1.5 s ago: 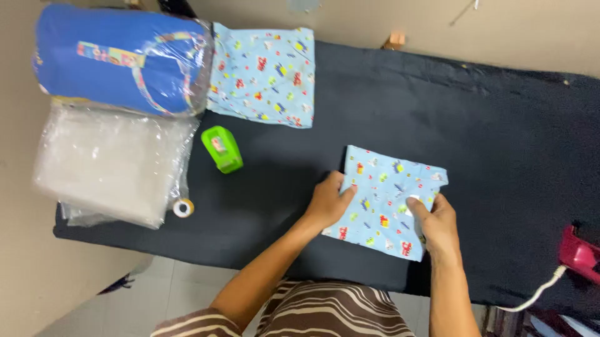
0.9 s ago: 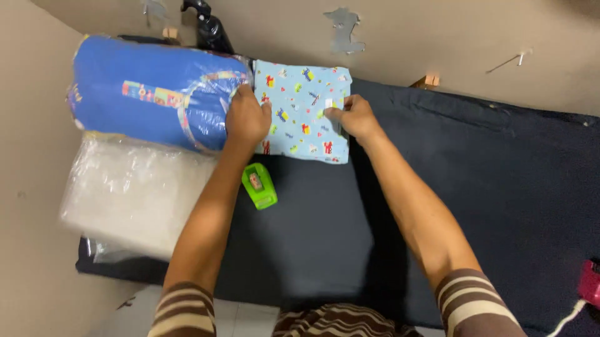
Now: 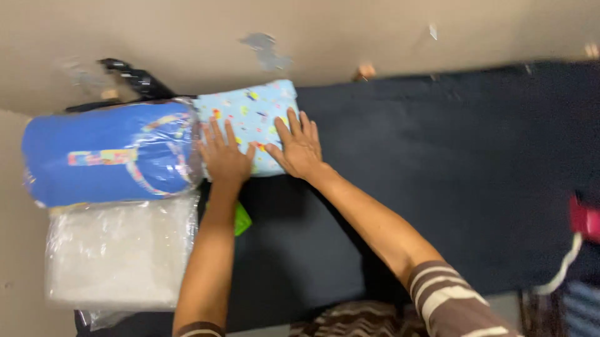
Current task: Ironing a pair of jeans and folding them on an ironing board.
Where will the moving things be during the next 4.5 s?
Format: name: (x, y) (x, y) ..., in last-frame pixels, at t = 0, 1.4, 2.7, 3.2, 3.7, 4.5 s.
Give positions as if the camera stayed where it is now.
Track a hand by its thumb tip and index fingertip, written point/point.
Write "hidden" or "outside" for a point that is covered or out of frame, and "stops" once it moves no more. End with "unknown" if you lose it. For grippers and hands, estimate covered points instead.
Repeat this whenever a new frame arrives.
light blue jeans with green embroidery: hidden outside outside (514, 146) (401, 197) (448, 217)
pink electric iron: (587, 220) (587, 220) (587, 220) outside outside outside
left hand: (253, 145)/(224, 121) (527, 177)/(540, 153) outside unknown
right hand: (269, 149)/(280, 122) (582, 239)/(594, 236) outside (528, 256)/(540, 254) (582, 269)/(587, 267) (580, 288)/outside

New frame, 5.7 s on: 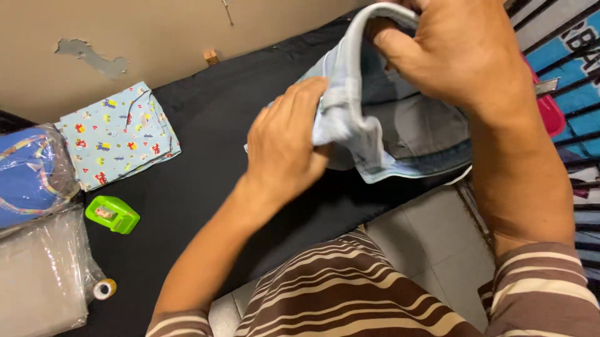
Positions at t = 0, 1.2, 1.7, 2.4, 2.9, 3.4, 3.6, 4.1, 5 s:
light blue jeans with green embroidery: (380, 108) (310, 108) (308, 91) (316, 155) (301, 155) (299, 163) (295, 172) (301, 172) (294, 148)
left hand: (319, 136)/(310, 79) (237, 65)/(255, 55) (201, 30)/(223, 42) (191, 82)/(199, 71) (209, 184)/(212, 191) (208, 208)/(204, 196) (206, 219)/(199, 212) (199, 163)/(194, 162) (286, 175)/(268, 148)
right hand: (385, 29)/(387, 14) (411, 116)/(433, 94) unknown

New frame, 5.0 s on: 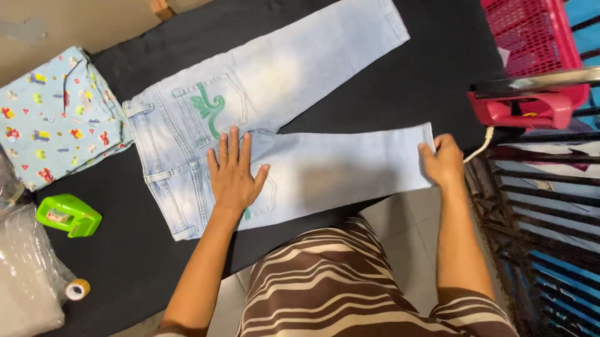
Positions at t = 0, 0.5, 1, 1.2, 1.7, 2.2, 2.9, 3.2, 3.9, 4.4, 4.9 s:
pink electric iron: (530, 100) (530, 100) (443, 75) (339, 68) (307, 78) (324, 70) (357, 33) (380, 27) (385, 37) (382, 32) (379, 28)
left hand: (266, 166)/(245, 135) (256, 167)/(229, 138) (231, 149)/(197, 130) (259, 106)/(226, 75) (273, 98)/(247, 66) (275, 96)/(248, 68) (286, 88)/(264, 54) stops
right hand: (423, 145)/(440, 145) (491, 130)/(531, 142) (444, 67)/(468, 69) (334, 54)/(367, 52) (293, 61)/(322, 59) (313, 51)/(343, 50) (354, 12)/(382, 19) (380, 8)/(407, 16) (389, 9)/(413, 21) (385, 4)/(408, 17) (382, 0)/(407, 11)

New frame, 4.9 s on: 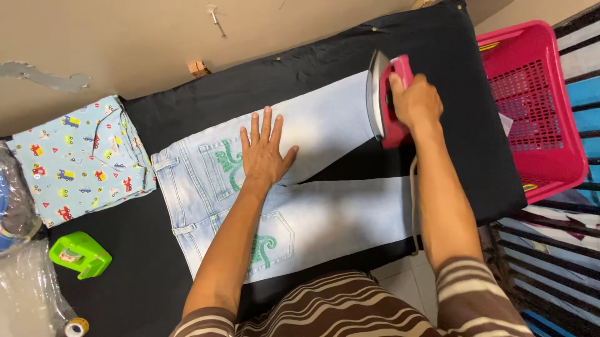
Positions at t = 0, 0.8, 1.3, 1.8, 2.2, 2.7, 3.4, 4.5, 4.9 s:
pink electric iron: (389, 99) (401, 116) (415, 107) (418, 110) (416, 97) (347, 101) (343, 133) (325, 119) (314, 120)
left hand: (298, 148)/(279, 116) (299, 148)/(279, 116) (299, 150)/(279, 118) (299, 151)/(279, 119) (299, 151)/(279, 118) (239, 151)/(214, 125) (232, 156)/(209, 130) (214, 170)/(184, 147) (213, 172)/(183, 149)
right hand: (392, 78)/(415, 87) (402, 102)/(425, 108) (414, 87)/(438, 91) (419, 90)/(443, 95) (417, 76)/(442, 81) (347, 84)/(374, 86) (339, 111)/(365, 111) (319, 106)/(347, 109) (305, 104)/(334, 109)

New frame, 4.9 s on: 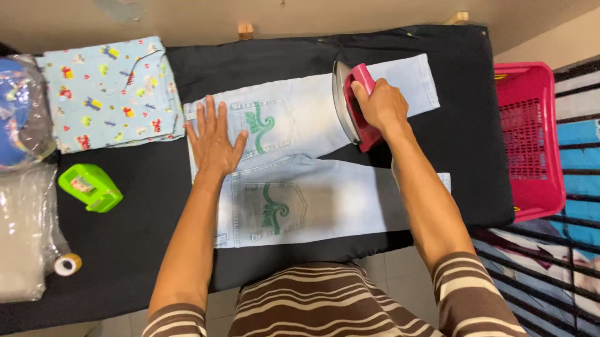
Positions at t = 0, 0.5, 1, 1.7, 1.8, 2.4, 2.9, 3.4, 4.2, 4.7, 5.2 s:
pink electric iron: (356, 105) (314, 104) (297, 104) (254, 115) (249, 112) (228, 132) (224, 135) (227, 140) (265, 121) (264, 155) (234, 169)
left hand: (247, 135)/(221, 105) (242, 135)/(217, 105) (240, 136)/(215, 106) (230, 156)/(205, 129) (226, 162)/(202, 137) (220, 193)/(181, 176) (220, 195)/(182, 179) (222, 196)/(183, 179) (222, 198)/(184, 180) (221, 197)/(184, 179) (208, 228)/(179, 209)
right hand: (354, 87)/(375, 99) (307, 87)/(331, 92) (291, 89)/(317, 92) (247, 112)/(273, 98) (242, 113)/(270, 100) (223, 138)/(242, 115) (214, 141)/(235, 120) (220, 145)/(235, 122) (264, 132)/(283, 111) (264, 166)/(281, 137) (230, 184)/(250, 154)

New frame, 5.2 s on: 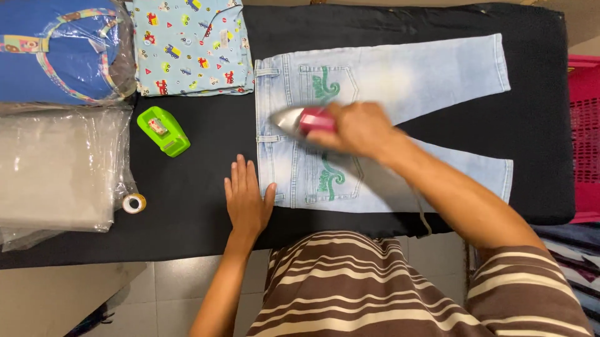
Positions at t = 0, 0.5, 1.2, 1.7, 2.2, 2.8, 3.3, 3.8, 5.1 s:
pink electric iron: (314, 126) (324, 170) (322, 199) (308, 202) (288, 189) (346, 193) (384, 191) (379, 184) (394, 183)
left hand: (274, 184)/(250, 162) (265, 184)/(253, 177) (261, 185)/(254, 190) (259, 184)/(253, 188) (254, 184)/(247, 181) (291, 169)/(280, 146) (326, 147)/(325, 126) (364, 123)/(359, 119) (361, 123)/(355, 118)
right hand: (310, 139)/(329, 115) (326, 169)/(347, 164) (316, 188)/(318, 197) (294, 189)/(303, 193) (279, 182)/(291, 185) (347, 183)/(346, 195) (383, 175)/(382, 187) (380, 171)/(378, 184) (389, 182)/(401, 183)

